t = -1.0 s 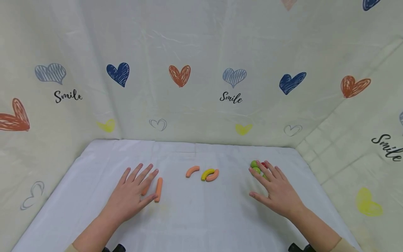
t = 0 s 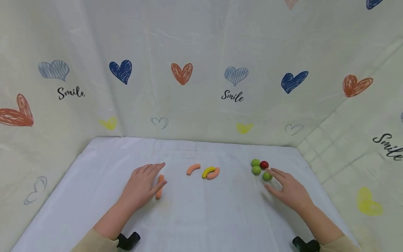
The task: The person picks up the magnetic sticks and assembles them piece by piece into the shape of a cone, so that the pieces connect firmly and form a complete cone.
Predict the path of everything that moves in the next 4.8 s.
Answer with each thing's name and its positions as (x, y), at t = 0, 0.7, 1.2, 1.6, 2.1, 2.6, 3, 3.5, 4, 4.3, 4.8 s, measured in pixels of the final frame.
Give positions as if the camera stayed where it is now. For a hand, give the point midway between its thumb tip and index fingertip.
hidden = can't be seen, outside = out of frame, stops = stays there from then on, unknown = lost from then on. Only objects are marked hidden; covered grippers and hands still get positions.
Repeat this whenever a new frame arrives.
pink curved magnetic stick: (193, 168) (193, 168) (193, 168) (193, 167) (194, 167) (194, 167) (192, 167) (188, 176) (192, 189) stops
green magnetic ball: (267, 176) (267, 176) (267, 176) (266, 176) (266, 176) (265, 176) (260, 178) (243, 180) (220, 185) (211, 190) (206, 191)
left hand: (170, 174) (186, 166) (196, 166) (198, 168) (200, 168) (200, 167) (199, 167) (196, 175) (199, 189) (199, 190) (201, 192)
right hand: (273, 179) (273, 178) (274, 178) (273, 179) (272, 178) (271, 178) (265, 179) (248, 181) (224, 186) (215, 192) (210, 193)

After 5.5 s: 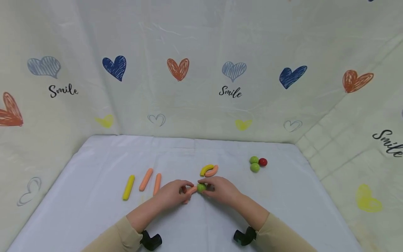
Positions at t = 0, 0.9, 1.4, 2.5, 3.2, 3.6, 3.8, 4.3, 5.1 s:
yellow curved magnetic stick: (206, 168) (206, 168) (206, 168) (204, 166) (212, 170) (220, 178) (218, 183) (215, 186) (215, 186)
right hand: (206, 189) (214, 180) (217, 167) (209, 167) (217, 171) (225, 181) (224, 185) (220, 188) (222, 190)

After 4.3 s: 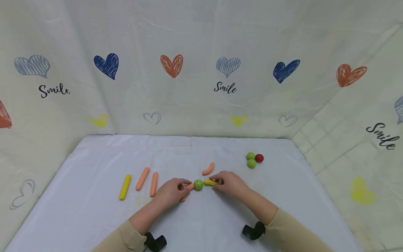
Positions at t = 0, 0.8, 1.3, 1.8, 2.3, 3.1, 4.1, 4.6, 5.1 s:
pink curved magnetic stick: (188, 189) (187, 191) (186, 198) (190, 203) (191, 208) (198, 216) stops
green magnetic ball: (198, 185) (199, 185) (200, 185) (198, 186) (193, 190) (192, 197) stops
yellow curved magnetic stick: (212, 183) (211, 183) (212, 183) (210, 183) (204, 183) (198, 187) stops
left hand: (196, 188) (199, 184) (206, 186) (205, 187) (201, 191) (199, 200) (199, 185) (204, 186) (204, 187)
right hand: (216, 185) (219, 187) (219, 189) (217, 187) (212, 185) (205, 186) (214, 178) (244, 166) (257, 163)

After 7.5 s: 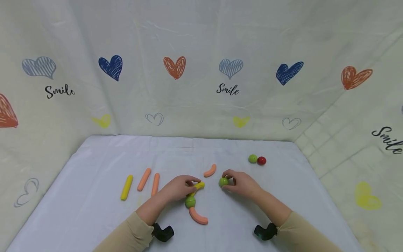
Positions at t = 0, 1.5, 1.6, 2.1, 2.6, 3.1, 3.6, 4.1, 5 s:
pink curved magnetic stick: (197, 218) (199, 217) (199, 217) (200, 217) (206, 218) (208, 216) stops
yellow curved magnetic stick: (197, 187) (198, 187) (198, 187) (197, 187) (192, 192) (189, 193) stops
green magnetic ball: (224, 182) (209, 184) (209, 185) (208, 184) (201, 183) (197, 183) stops
left hand: (204, 188) (204, 186) (204, 186) (204, 187) (200, 192) (197, 194) stops
right hand: (228, 184) (214, 185) (214, 185) (213, 186) (207, 185) (203, 185) (207, 181) (215, 177) (216, 175)

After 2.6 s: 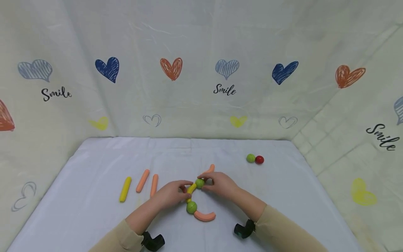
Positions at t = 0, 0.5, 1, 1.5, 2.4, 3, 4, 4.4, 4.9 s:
pink curved magnetic stick: (210, 169) (210, 169) (210, 169) (210, 169) (206, 172) (207, 171) (207, 177) stops
right hand: (206, 185) (201, 185) (205, 181) (214, 177) (215, 175) (214, 175) stops

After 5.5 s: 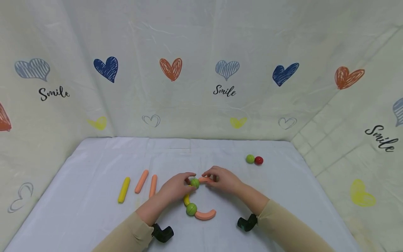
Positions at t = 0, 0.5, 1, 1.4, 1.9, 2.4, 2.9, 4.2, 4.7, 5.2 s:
pink curved magnetic stick: (206, 216) (207, 216) (206, 216) (206, 216) (213, 210) (214, 201) stops
green magnetic ball: (191, 209) (192, 209) (192, 209) (192, 209) (198, 207) (201, 203) stops
pink curved magnetic stick: (207, 179) (206, 179) (206, 180) (208, 181) (204, 177) (198, 172) stops
left hand: (202, 184) (202, 185) (203, 184) (203, 185) (201, 183) (197, 180) (196, 181) (202, 173) stops
right hand: (210, 181) (209, 181) (210, 182) (215, 185) (213, 179) (205, 173) (205, 173) (255, 161) stops

